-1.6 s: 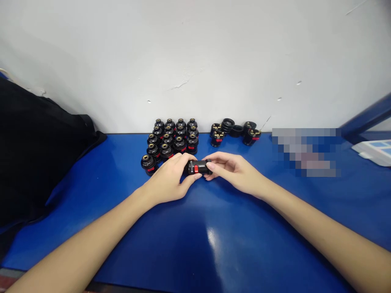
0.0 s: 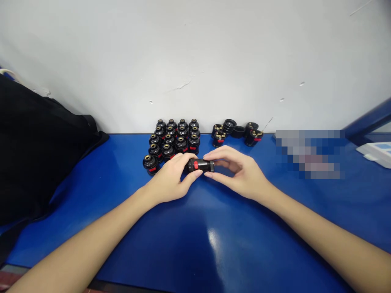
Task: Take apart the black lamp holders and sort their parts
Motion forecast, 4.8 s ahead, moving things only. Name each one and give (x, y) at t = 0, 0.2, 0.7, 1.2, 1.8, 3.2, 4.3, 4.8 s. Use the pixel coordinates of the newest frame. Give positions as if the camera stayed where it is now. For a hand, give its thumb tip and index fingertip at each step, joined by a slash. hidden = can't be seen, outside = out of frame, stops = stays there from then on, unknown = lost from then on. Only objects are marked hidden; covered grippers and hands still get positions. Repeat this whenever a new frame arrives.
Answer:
black lamp holder body with red switch: (201, 165) (202, 165) (203, 165) (203, 164) (202, 162) (203, 165) (213, 167) (212, 169)
black threaded shade ring: (212, 166) (212, 165) (214, 163) (214, 162) (215, 162) (242, 126) stops
left hand: (201, 172)/(199, 162) (201, 172)/(201, 162) (201, 173)/(201, 162) (201, 171)/(201, 160) (200, 170)/(200, 159) (200, 173)/(199, 161) (209, 173)/(202, 166) (204, 166)/(198, 169)
right hand: (208, 175)/(205, 161) (206, 172)/(203, 158) (210, 168)/(206, 159) (211, 165)/(206, 158) (215, 171)/(211, 156) (238, 125)/(239, 129) (209, 169)/(207, 174) (207, 178)/(203, 169)

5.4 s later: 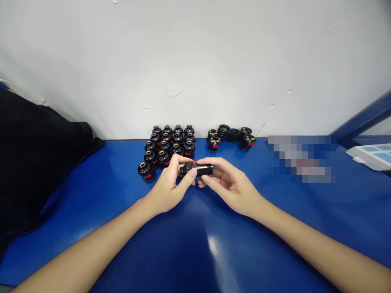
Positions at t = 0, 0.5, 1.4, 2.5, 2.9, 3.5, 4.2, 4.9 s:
black lamp holder body with red switch: (203, 169) (205, 174) (207, 173) (207, 164) (204, 152) (200, 136) stops
black domed lamp holder cap: (186, 169) (190, 174) (190, 171) (189, 168) (190, 170) (192, 169) (199, 162) (223, 127)
left hand: (197, 172)/(194, 167) (201, 180)/(197, 170) (200, 176)/(195, 166) (199, 176)/(193, 161) (200, 177)/(196, 162) (197, 176)/(195, 161) (198, 175)/(193, 154) (187, 170)/(188, 149)
right hand: (204, 177)/(198, 165) (208, 183)/(212, 191) (210, 178)/(218, 186) (215, 166)/(208, 164) (213, 161)/(200, 155) (209, 144)/(199, 136) (210, 168)/(205, 168) (228, 131)/(224, 132)

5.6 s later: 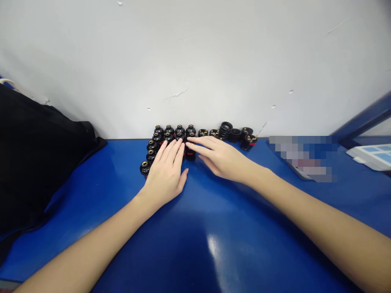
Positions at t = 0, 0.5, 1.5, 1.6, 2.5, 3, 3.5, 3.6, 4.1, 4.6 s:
black lamp holder body with red switch: (190, 151) (205, 164) (206, 171) (207, 172) (203, 176) (202, 172) (204, 173) (203, 173) (201, 173) (204, 176)
black domed lamp holder cap: (190, 144) (206, 157) (194, 169) (194, 170) (192, 176) (191, 173) (193, 174) (193, 174) (191, 174) (193, 176)
black threaded shade ring: (190, 157) (204, 169) (214, 172) (214, 172) (212, 176) (211, 172) (211, 172) (212, 173) (209, 173) (212, 175)
left hand: (187, 168)/(188, 144) (188, 169)/(187, 145) (198, 177)/(198, 166) (198, 179)/(201, 164) (201, 183)/(201, 177) (200, 181)/(201, 171) stops
right hand: (202, 154)/(186, 146) (204, 167)/(200, 156) (206, 179)/(206, 170) (208, 179)/(207, 171) (205, 186)/(208, 177) (205, 184)/(205, 164) (208, 177)/(204, 163) (207, 181)/(204, 163) stops

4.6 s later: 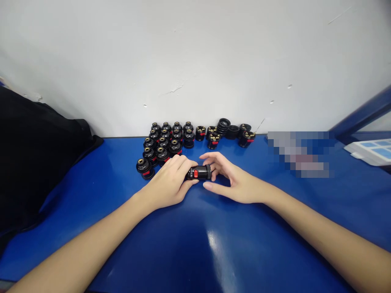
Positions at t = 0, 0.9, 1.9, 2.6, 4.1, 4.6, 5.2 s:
right hand: (203, 181)/(200, 161) (204, 172)/(203, 169) (204, 176)/(200, 163) (204, 173)/(202, 164) (205, 171)/(201, 164) (207, 164)/(203, 162) (206, 170)/(203, 163)

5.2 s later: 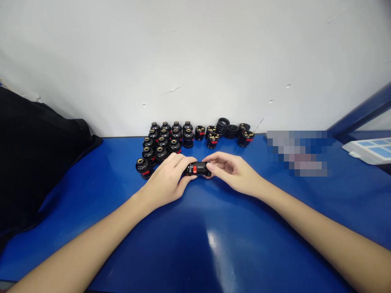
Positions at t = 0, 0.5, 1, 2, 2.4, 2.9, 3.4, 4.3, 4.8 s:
black lamp holder body with red switch: (199, 168) (198, 167) (200, 168) (201, 169) (204, 173) (205, 175) (206, 175) (201, 179) (199, 178)
black domed lamp holder cap: (189, 169) (187, 167) (188, 169) (189, 170) (192, 172) (193, 176) (194, 175) (191, 178) (191, 173)
black threaded shade ring: (209, 169) (211, 166) (234, 129) stops
left hand: (194, 174)/(198, 164) (194, 175)/(194, 163) (195, 177)/(196, 165) (196, 178)/(197, 165) (200, 182)/(198, 165) (203, 187)/(194, 179) (202, 185)/(198, 174) (188, 167)/(186, 185) (187, 160)/(181, 184)
right hand: (205, 169)/(202, 163) (209, 175)/(207, 161) (230, 142)/(228, 136) (235, 125)/(233, 121) (199, 163)/(204, 178) (200, 171)/(200, 181) (201, 168)/(206, 183) (196, 186)/(195, 188) (198, 186)/(189, 169)

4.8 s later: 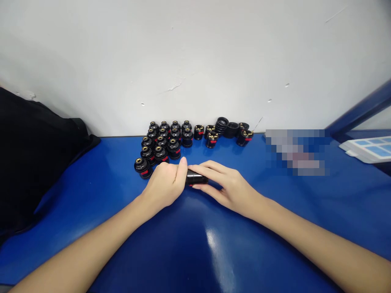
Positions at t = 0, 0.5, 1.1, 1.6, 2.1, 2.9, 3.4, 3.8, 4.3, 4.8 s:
black lamp holder body with red switch: (197, 177) (205, 168) (206, 167) (207, 171) (208, 166) (205, 150) (199, 140) stops
black domed lamp holder cap: (189, 172) (190, 167) (191, 168) (191, 170) (190, 166) (188, 159) (188, 160) (188, 160) (221, 117) (221, 120)
left hand: (185, 160)/(179, 184) (197, 176)/(198, 161) (198, 175)/(198, 164) (198, 176)/(200, 165) (197, 172)/(193, 159) (193, 165)/(191, 152) (193, 165)/(191, 151) (194, 168)/(186, 145) (183, 161)/(186, 141) (179, 160)/(177, 139)
right hand: (196, 185)/(187, 169) (202, 177)/(195, 162) (202, 170)/(200, 167) (202, 180)/(209, 177) (204, 172)/(202, 160) (212, 166)/(200, 153) (205, 155)/(196, 145) (199, 165)/(191, 164) (225, 125)/(217, 125) (227, 124)/(219, 123)

